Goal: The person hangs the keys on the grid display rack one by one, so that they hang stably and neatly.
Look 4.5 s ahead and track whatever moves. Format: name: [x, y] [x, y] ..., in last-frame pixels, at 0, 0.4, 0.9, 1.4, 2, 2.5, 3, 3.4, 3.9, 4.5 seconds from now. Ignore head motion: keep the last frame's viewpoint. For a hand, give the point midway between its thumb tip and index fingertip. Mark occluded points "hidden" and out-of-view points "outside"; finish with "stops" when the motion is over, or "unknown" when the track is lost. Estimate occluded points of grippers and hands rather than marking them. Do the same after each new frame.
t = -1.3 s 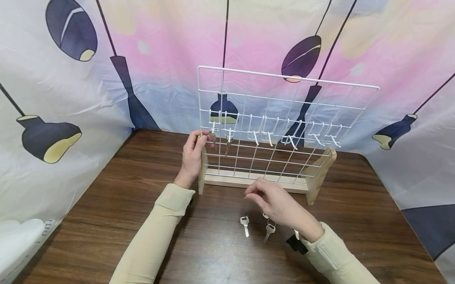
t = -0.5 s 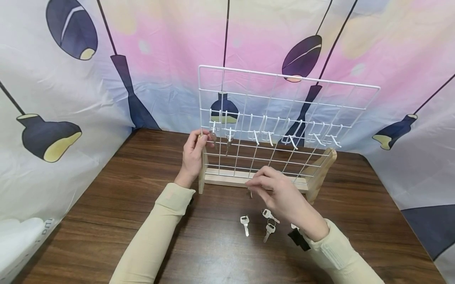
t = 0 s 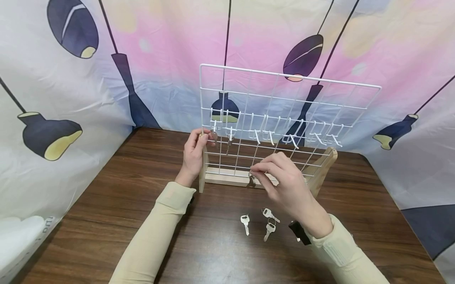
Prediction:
silver key with ring: [252, 180] [257, 167] [260, 155] [261, 153] [260, 153] [258, 152] stops
right hand: [246, 171] [253, 158] [256, 148] [256, 145] stops

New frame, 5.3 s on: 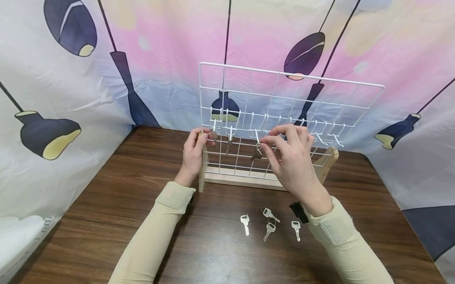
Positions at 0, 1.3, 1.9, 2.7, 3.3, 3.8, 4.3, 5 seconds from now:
right hand: [256, 144] [263, 164] [237, 204] [239, 220] stops

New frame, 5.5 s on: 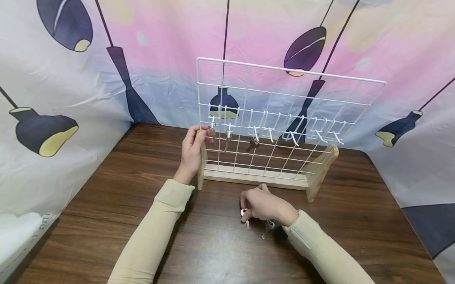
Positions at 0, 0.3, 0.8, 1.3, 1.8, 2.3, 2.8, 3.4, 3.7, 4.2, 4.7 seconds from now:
silver key with ring: [246, 219] [252, 217] [251, 213] [249, 208] [247, 204] [251, 196] [259, 174] [268, 162] [270, 157] [271, 154] [272, 151]
right hand: [238, 216] [237, 213] [237, 210] [236, 207] [243, 199] [246, 190] [257, 170] [266, 156] [268, 152] [272, 147] [272, 146]

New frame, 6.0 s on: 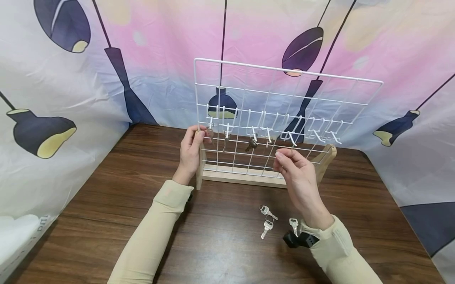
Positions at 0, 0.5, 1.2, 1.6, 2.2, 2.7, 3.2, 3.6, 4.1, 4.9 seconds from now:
right hand: [272, 154] [256, 190] [261, 222] [263, 226] [263, 230] stops

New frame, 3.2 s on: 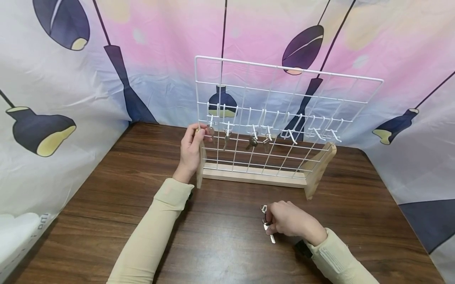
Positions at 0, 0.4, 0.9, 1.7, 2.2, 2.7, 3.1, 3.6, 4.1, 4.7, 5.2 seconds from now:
silver key with ring: [269, 232] [270, 232] [270, 232] [270, 232] [267, 231] [265, 225] [264, 206] [272, 181] [279, 176] [288, 171] [289, 165]
right hand: [262, 229] [262, 229] [262, 228] [263, 228] [260, 225] [259, 220] [261, 206] [269, 183] [278, 175] [286, 163] [290, 159]

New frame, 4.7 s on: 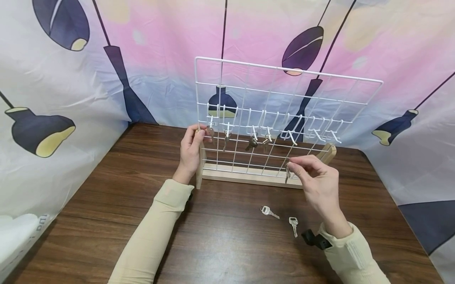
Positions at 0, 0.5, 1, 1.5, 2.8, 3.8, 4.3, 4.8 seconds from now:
silver key with ring: [288, 172] [289, 166] [292, 160] [296, 154] [296, 151] [289, 146] stops
right hand: [285, 164] [289, 160] [293, 155] [296, 151] [296, 149] [294, 155] [287, 163] [279, 171]

